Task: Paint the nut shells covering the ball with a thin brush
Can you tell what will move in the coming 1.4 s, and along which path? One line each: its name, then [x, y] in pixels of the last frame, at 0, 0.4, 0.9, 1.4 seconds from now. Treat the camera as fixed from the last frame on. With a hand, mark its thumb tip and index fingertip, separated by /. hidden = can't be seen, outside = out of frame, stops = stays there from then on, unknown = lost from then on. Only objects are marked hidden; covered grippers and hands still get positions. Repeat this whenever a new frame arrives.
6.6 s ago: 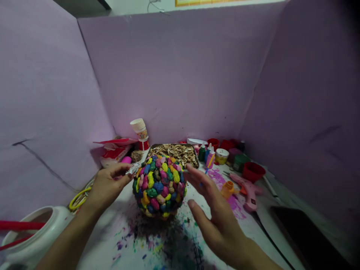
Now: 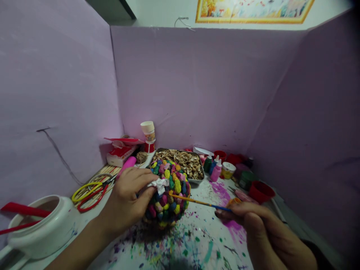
thin paintbrush with blue and orange handle: [205, 204] [200, 196] [204, 195] [203, 199]
right hand: [242, 213]/[229, 212] [239, 199]/[227, 199] [241, 193]/[231, 193] [246, 207]/[233, 208]

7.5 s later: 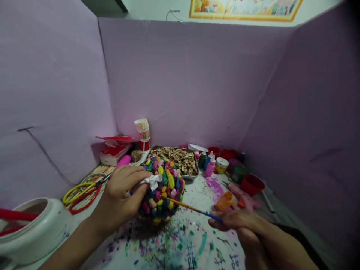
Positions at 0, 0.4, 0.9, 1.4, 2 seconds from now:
thin paintbrush with blue and orange handle: hidden [195, 203] [195, 207] [194, 192] [191, 180]

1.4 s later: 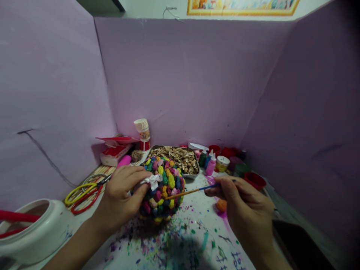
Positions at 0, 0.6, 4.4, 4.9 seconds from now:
ball covered in colorful painted nut shells: [161, 189] [160, 188] hidden [134, 182]
thin paintbrush with blue and orange handle: [194, 191] [191, 179] [242, 182] [220, 185]
crumpled white tissue: [153, 181] [153, 180] hidden [105, 168]
right hand: [220, 178]/[213, 181] [208, 161]/[204, 170] [255, 164]/[252, 175] unknown

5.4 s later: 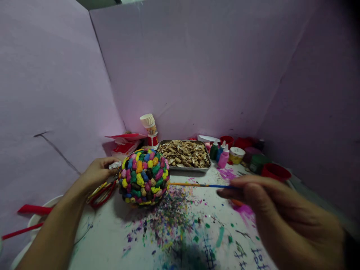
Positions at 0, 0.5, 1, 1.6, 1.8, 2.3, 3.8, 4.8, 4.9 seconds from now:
thin paintbrush with blue and orange handle: [201, 185] [178, 187] [178, 188] [179, 185] [180, 185] [179, 185] [178, 182] [177, 184] [175, 181]
right hand: [246, 188]/[237, 183] [204, 194]/[196, 192] [205, 192]/[197, 193] [206, 184]/[200, 185] [209, 184]/[203, 185] [209, 185]/[202, 185] [208, 186]/[200, 186] [209, 182]/[201, 185] [202, 175]/[197, 178]

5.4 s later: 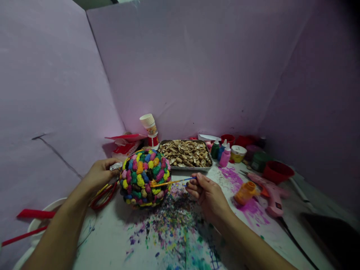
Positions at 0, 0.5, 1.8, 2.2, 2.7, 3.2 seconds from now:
thin paintbrush with blue and orange handle: [175, 181] [167, 179] [178, 188] [180, 184] [177, 188] [177, 195]
right hand: [194, 172]/[194, 176] [185, 162]/[187, 171] [206, 192]/[197, 194] [208, 189]/[199, 194] [204, 193]/[197, 197] [204, 202]/[193, 206]

